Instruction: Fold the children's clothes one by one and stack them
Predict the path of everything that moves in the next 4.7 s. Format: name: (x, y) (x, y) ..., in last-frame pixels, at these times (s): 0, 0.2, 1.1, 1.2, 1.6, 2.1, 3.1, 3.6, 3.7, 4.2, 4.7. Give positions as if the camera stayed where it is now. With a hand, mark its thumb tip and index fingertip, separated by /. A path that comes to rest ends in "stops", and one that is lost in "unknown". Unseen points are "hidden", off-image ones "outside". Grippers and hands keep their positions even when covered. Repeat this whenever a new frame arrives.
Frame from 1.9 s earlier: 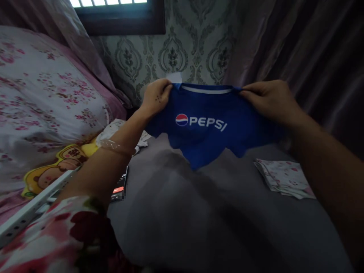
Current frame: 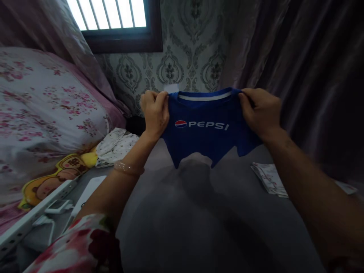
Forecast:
blue Pepsi T-shirt: (204, 133) (204, 140) (198, 196) (198, 195) (199, 192) (199, 192) (201, 196) (202, 194) (201, 193) (201, 191) (198, 190)
left hand: (167, 97)/(166, 95) (151, 97)/(150, 88) (176, 151)/(177, 153) (177, 152)/(178, 154) (178, 151)/(178, 152) (189, 149)/(190, 148) unknown
right hand: (241, 95)/(236, 94) (266, 98)/(258, 90) (209, 153)/(209, 154) (209, 154)/(209, 155) (207, 153)/(206, 154) (209, 146)/(209, 154) (225, 155)/(224, 155) (222, 157)/(222, 158) (216, 156)/(216, 154) (209, 160)/(211, 156) (196, 155)/(200, 151)

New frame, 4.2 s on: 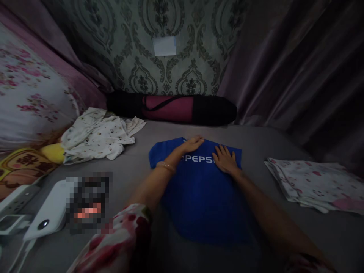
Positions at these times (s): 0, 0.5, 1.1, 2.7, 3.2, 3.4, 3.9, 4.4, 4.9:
blue Pepsi T-shirt: (202, 186) (198, 185) (198, 185) (197, 178) (197, 180) (196, 180) (195, 181) (195, 181) (193, 176)
left hand: (202, 141)/(201, 138) (183, 146)/(182, 140) (161, 141)/(161, 142) (145, 156)/(143, 157) (159, 195)/(161, 188) (165, 193)/(162, 189) (163, 204)/(158, 199) (152, 210)/(144, 203) (187, 204)/(186, 201)
right hand: (214, 153)/(217, 146) (198, 146)/(203, 140) (175, 148)/(177, 141) (186, 144)/(186, 138) (244, 200)/(245, 209) (237, 212)/(243, 221) (240, 213)/(243, 220) (247, 225)/(238, 214) (239, 180)/(236, 178)

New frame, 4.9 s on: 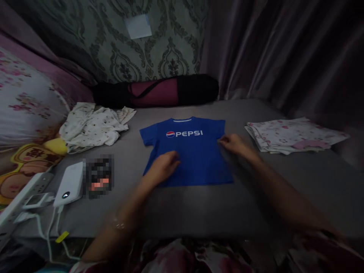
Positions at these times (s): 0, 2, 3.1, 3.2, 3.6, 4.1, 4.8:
left hand: (178, 164)/(178, 163) (152, 138)/(149, 137) (146, 139)/(144, 132) (148, 140)/(146, 133) (179, 155)/(174, 145) (174, 174)/(168, 158) (174, 150)/(177, 142)
right hand: (222, 143)/(221, 143) (164, 145)/(160, 142) (138, 229)/(127, 213) (147, 221)/(137, 221) (187, 143)/(188, 135) (194, 186)/(186, 172) (193, 151)/(192, 143)

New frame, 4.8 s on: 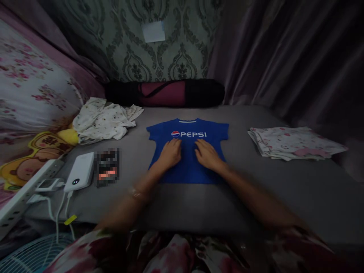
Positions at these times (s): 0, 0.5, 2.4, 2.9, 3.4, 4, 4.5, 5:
blue Pepsi T-shirt: (188, 150) (188, 150) (190, 147) (198, 147) (192, 150) stops
left hand: (178, 149)/(181, 142) (170, 152)/(166, 143) (226, 129)/(226, 128) unknown
right hand: (197, 151)/(196, 143) (199, 151)/(202, 143) (225, 173)/(228, 176) (225, 173)/(224, 172) (217, 180)/(210, 176) (215, 179)/(208, 176) (215, 178)/(208, 175) (211, 165)/(207, 152)

